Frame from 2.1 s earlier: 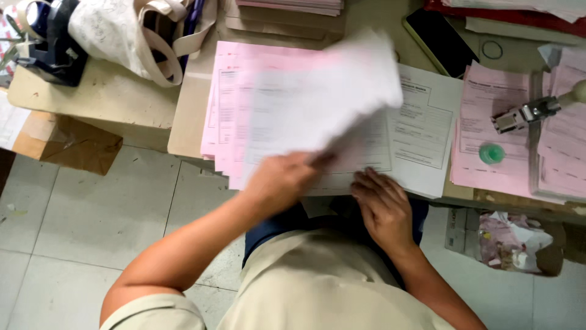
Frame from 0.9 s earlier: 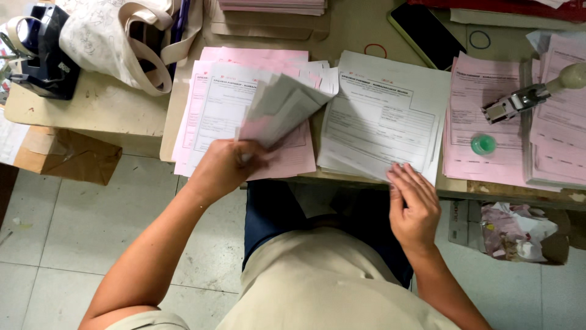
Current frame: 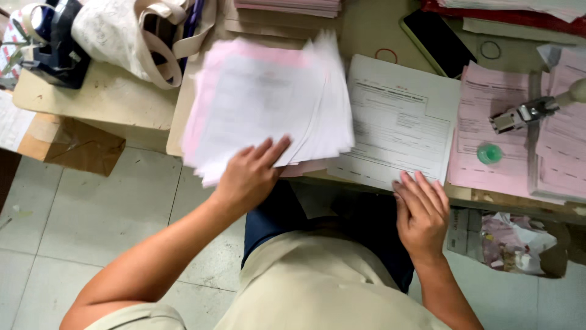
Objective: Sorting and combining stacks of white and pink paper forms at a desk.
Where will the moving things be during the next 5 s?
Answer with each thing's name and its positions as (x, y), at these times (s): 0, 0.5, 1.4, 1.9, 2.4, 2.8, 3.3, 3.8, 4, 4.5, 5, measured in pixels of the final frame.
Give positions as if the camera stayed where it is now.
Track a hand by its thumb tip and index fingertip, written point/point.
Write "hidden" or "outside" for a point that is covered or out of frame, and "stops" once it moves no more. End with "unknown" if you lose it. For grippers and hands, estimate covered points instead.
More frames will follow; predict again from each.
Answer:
fanned bundle of white and pink forms: (266, 108) (270, 110) (270, 111) (274, 96) (308, 109) (263, 111) (271, 112) (312, 117) (315, 122) (269, 113) (309, 120)
left hand: (290, 165)/(286, 163) (274, 160)/(269, 161) (280, 169)/(282, 169) (278, 145)/(284, 143) (308, 158)/(321, 143) (273, 166)/(274, 164) (277, 164)/(278, 155) (326, 183)/(324, 173) (308, 173)/(327, 162) (286, 174)/(289, 169) (317, 186)/(318, 178)
right hand: (394, 193)/(393, 184) (400, 185)/(395, 178) (402, 189)/(399, 182) (381, 182)/(376, 175) (383, 187)/(399, 165) (397, 192)/(394, 183) (394, 185)/(387, 175) (351, 191)/(346, 183) (370, 185)/(377, 166) (395, 190)/(390, 181) (352, 187)/(347, 181)

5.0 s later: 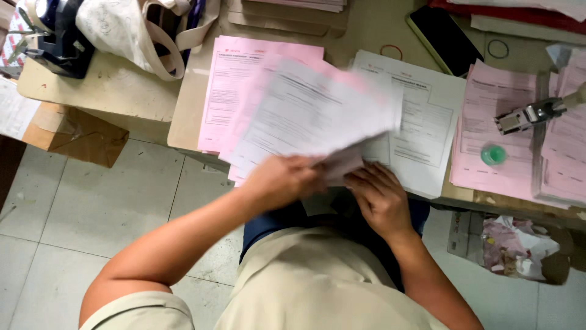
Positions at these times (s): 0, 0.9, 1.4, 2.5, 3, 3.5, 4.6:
fanned bundle of white and pink forms: (311, 115) (271, 103) (313, 115) (279, 88) (314, 71) (260, 105) (267, 100)
left hand: (317, 182)/(319, 173) (271, 149)/(272, 146) (298, 167)/(320, 149) (283, 143)/(294, 135) (289, 145)/(315, 130) (268, 154)/(267, 154) (271, 158)/(272, 158)
right hand: (352, 184)/(348, 177) (396, 187)/(391, 179) (379, 186)/(393, 162) (365, 183)/(360, 179) (379, 187)/(393, 163) (390, 185)/(386, 176) (396, 187)/(391, 176)

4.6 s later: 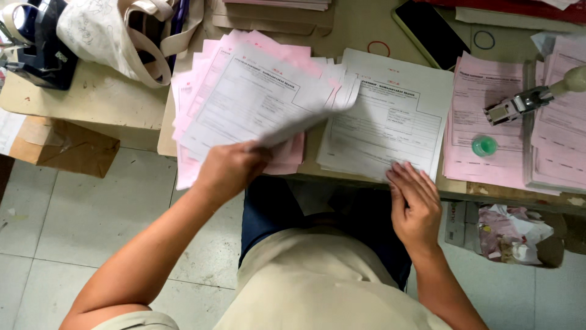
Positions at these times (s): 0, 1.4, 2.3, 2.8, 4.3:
fanned bundle of white and pink forms: (256, 103) (268, 86) (256, 105) (284, 88) (300, 105)
left hand: (263, 161)/(264, 161) (272, 141)/(277, 140) (273, 166)/(271, 162) (287, 144)/(297, 137) (312, 155)/(296, 141)
right hand: (389, 184)/(385, 173) (370, 181)/(366, 173) (376, 186)/(387, 169) (381, 169)/(393, 152) (354, 136)/(353, 106)

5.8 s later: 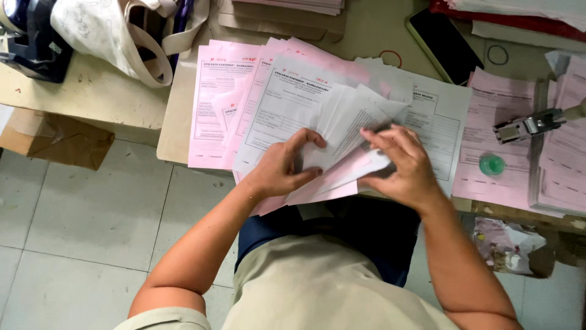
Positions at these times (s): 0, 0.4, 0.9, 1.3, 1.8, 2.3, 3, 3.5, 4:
fanned bundle of white and pink forms: (316, 115) (309, 123) (311, 119) (314, 121) (317, 120) (311, 120) (307, 121) (303, 120) (315, 120)
left hand: (320, 174)/(321, 144) (318, 173)/(320, 145) (320, 168)/(321, 142) (319, 166)/(326, 147) (317, 184)/(318, 169) (318, 185)/(312, 166) (326, 196)/(312, 168) (316, 185)/(308, 169) (317, 187)/(316, 167)
right hand: (356, 175)/(366, 131) (344, 155)/(346, 132) (352, 146)/(358, 144) (369, 163)/(374, 144) (363, 183)/(365, 151) (348, 149)/(357, 138) (362, 155)/(365, 124) (351, 140)/(362, 143) (379, 161)/(400, 139)

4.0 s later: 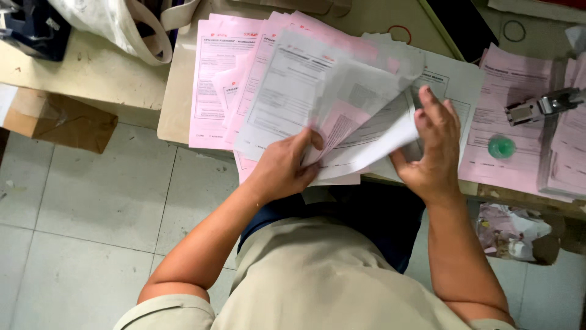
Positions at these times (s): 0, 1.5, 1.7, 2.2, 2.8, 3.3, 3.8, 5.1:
fanned bundle of white and pink forms: (319, 96) (228, 30) (236, 28) (308, 100) (306, 98) (306, 94) (258, 47) (294, 107)
white form sheet: (380, 138) (344, 112) (342, 113) (388, 116) hidden hidden hidden hidden
white form sheet: hidden hidden hidden hidden hidden (356, 136) (348, 115) (371, 113)
left hand: (320, 167)/(320, 146) (174, 59)/(228, 18) (193, 54)/(226, 42) (297, 152)/(314, 144) (305, 169)/(318, 156) (287, 156)/(303, 146) (198, 63)/(240, 52) (283, 156)/(318, 133)
right hand: (384, 139)/(408, 115) (396, 163)/(375, 157) (391, 164)/(372, 158) (383, 143)/(384, 119) (366, 158)/(362, 147) (385, 176)/(384, 152) (393, 175)/(387, 172) (351, 171)/(352, 150)

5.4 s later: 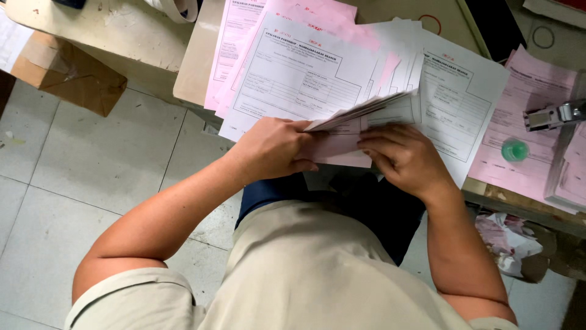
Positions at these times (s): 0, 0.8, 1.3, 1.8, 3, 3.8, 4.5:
fanned bundle of white and pink forms: (316, 81) (286, 6) outside (310, 78) (305, 85) (310, 63) (302, 59)
white form sheet: (380, 112) (356, 97) (353, 104) (393, 77) hidden hidden hidden
left hand: (309, 161)/(302, 148) (235, 20)/(291, 3) (205, 11)/outside (314, 134)/(308, 132) (296, 149)/(298, 142) (285, 128)/(281, 109) (278, 112)/(313, 101)
right hand: (365, 149)/(359, 142) (395, 155)/(383, 150) (396, 157)/(384, 155) (360, 130)/(349, 128) (379, 158)/(382, 138) (336, 148)/(338, 130) (334, 146)/(336, 146)

